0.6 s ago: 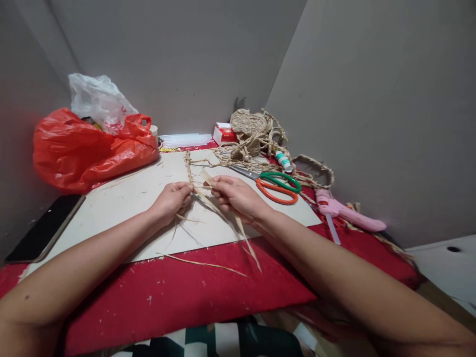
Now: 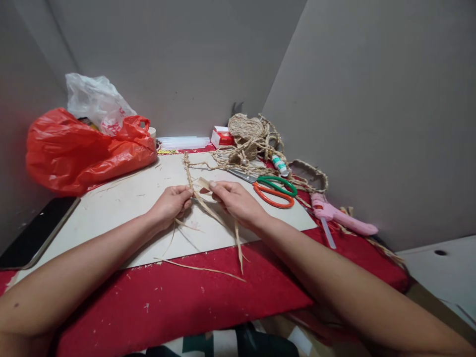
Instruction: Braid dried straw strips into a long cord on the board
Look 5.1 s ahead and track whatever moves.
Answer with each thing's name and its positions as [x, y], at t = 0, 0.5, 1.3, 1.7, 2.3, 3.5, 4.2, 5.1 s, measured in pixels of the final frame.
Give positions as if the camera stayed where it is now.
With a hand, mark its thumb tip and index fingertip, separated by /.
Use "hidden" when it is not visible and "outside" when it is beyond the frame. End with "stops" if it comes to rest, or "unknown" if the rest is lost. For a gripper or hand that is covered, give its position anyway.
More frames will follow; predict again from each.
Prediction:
left hand: [197, 191]/[195, 199] [196, 194]/[195, 201] [198, 192]/[194, 201] [198, 193]/[195, 202] [194, 200]/[192, 209] [195, 193]/[194, 200] [196, 194]/[191, 203] [194, 214]/[195, 213]
right hand: [207, 188]/[208, 200] [201, 199]/[197, 190] [203, 192]/[204, 193] [201, 193]/[203, 196] [201, 196]/[203, 204] [198, 189]/[203, 201] [189, 192]/[206, 203] [192, 198]/[206, 204]

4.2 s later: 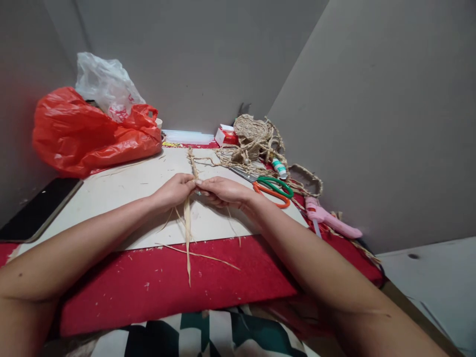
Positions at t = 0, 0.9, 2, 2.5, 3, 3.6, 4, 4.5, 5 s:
left hand: [200, 185]/[195, 193] [197, 204]/[197, 203] [199, 188]/[202, 198] [199, 189]/[198, 197] [202, 190]/[199, 195] [205, 189]/[201, 198] [200, 196]/[200, 202] [206, 201]/[207, 202] [202, 192]/[201, 199]
right hand: [194, 182]/[210, 194] [196, 188]/[209, 195] [202, 191]/[203, 200] [206, 191]/[206, 201] unknown

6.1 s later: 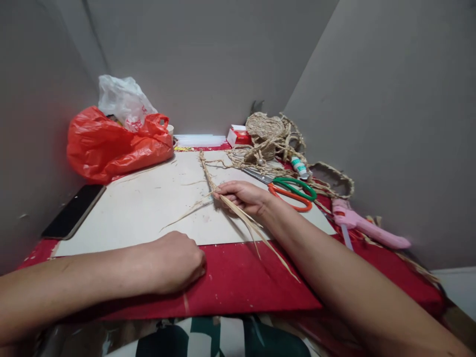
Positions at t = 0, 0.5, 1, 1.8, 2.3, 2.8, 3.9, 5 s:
thin straw strip: [184, 291] [139, 273] [139, 273] [139, 273] [143, 274] [123, 251] [187, 232] hidden
thin straw strip: [141, 172] hidden hidden [129, 217] [98, 282] [104, 273] [168, 240] hidden
left hand: [203, 266]/[193, 272] [157, 187]/[159, 184] [157, 173]/[156, 172] [147, 193]/[143, 195] [132, 233]/[122, 246] [146, 225]/[144, 230] [217, 204]/[210, 208] [211, 188]/[208, 192]

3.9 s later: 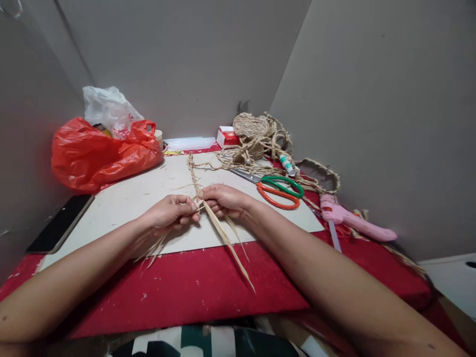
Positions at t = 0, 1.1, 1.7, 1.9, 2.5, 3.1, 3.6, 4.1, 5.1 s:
left hand: [201, 208]/[195, 213] [195, 193]/[193, 197] [191, 199]/[197, 200] [192, 202]/[196, 203] [194, 198]/[198, 204] [191, 200]/[190, 206] [197, 195]/[191, 204] stops
right hand: [198, 201]/[205, 202] [198, 198]/[198, 203] [197, 196]/[200, 200] [196, 197]/[200, 201] [197, 198]/[201, 202] [195, 195]/[201, 200] [194, 199]/[200, 204] [197, 199]/[200, 203] [191, 200]/[196, 208]

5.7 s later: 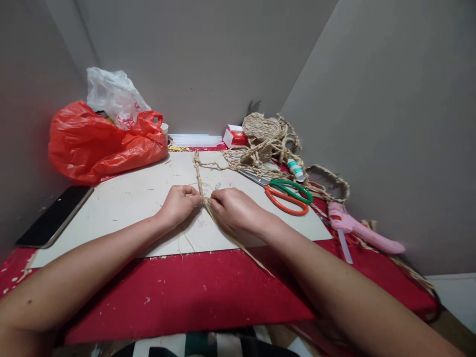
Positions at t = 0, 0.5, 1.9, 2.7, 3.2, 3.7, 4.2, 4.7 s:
left hand: [203, 199]/[200, 202] [202, 200]/[200, 201] [201, 199]/[200, 204] [206, 212]/[210, 208] [206, 197]/[206, 203] [209, 200]/[202, 209] [207, 202]/[201, 210] [209, 203]/[198, 210]

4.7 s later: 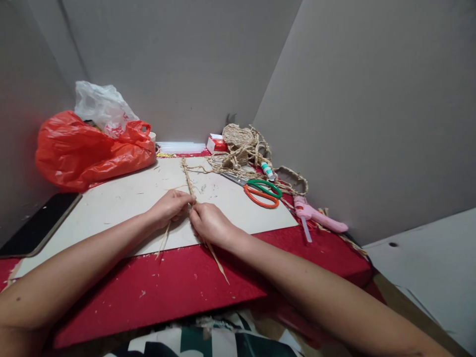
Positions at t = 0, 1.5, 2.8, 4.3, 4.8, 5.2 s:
left hand: [197, 202]/[187, 208] [189, 221]/[191, 216] [192, 205]/[188, 214] [197, 204]/[193, 213] [190, 210]/[184, 218] [203, 233]/[194, 241]
right hand: [187, 218]/[193, 226] [191, 204]/[202, 206] [192, 207]/[192, 214] [186, 201]/[196, 214] [190, 203]/[194, 209] [191, 207]/[193, 209]

